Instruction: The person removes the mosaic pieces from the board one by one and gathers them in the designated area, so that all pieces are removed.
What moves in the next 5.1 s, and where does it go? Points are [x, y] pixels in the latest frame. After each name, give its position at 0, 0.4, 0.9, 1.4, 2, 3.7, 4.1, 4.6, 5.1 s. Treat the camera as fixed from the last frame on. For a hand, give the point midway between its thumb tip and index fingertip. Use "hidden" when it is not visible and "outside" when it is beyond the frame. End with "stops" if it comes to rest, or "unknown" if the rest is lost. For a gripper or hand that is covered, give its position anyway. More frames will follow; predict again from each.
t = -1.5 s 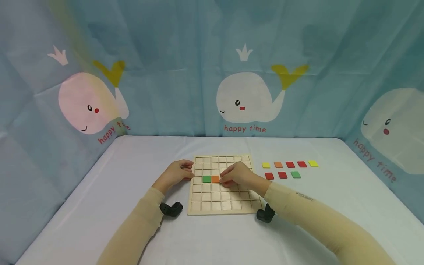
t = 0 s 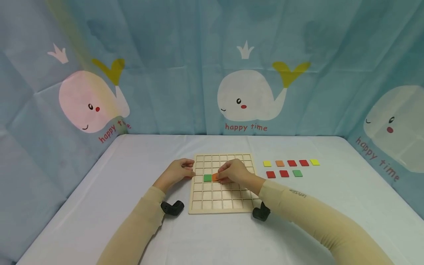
orange square mosaic tile: [216, 177] [221, 177] [246, 172] [271, 170] [294, 169] hidden [310, 172] stops
right hand: [212, 176] [219, 175] [244, 170] [270, 168] [294, 166] [296, 164] [252, 171] [223, 179] [209, 178]

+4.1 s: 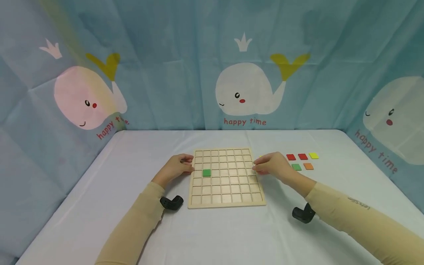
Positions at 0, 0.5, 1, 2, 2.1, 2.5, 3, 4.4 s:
green square mosaic tile: [207, 173] [207, 173] [207, 173] [207, 173] [207, 173] [206, 173] [205, 172] [303, 163]
right hand: [251, 166] [221, 174] [208, 174] [203, 172] [203, 171] [204, 173] [202, 171] [304, 159]

